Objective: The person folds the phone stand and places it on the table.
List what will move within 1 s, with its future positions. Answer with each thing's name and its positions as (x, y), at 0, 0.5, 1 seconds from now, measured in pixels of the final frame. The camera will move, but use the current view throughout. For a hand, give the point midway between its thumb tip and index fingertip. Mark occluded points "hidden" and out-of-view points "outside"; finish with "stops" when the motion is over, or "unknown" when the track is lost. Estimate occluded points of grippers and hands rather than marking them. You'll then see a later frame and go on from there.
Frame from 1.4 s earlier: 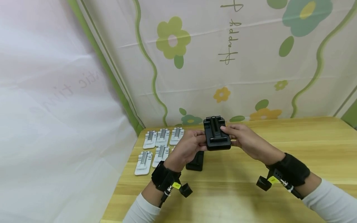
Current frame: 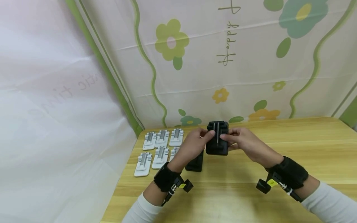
black folding phone stand: (218, 138) (211, 135) (193, 131)
left hand: (214, 135) (213, 139) (195, 136)

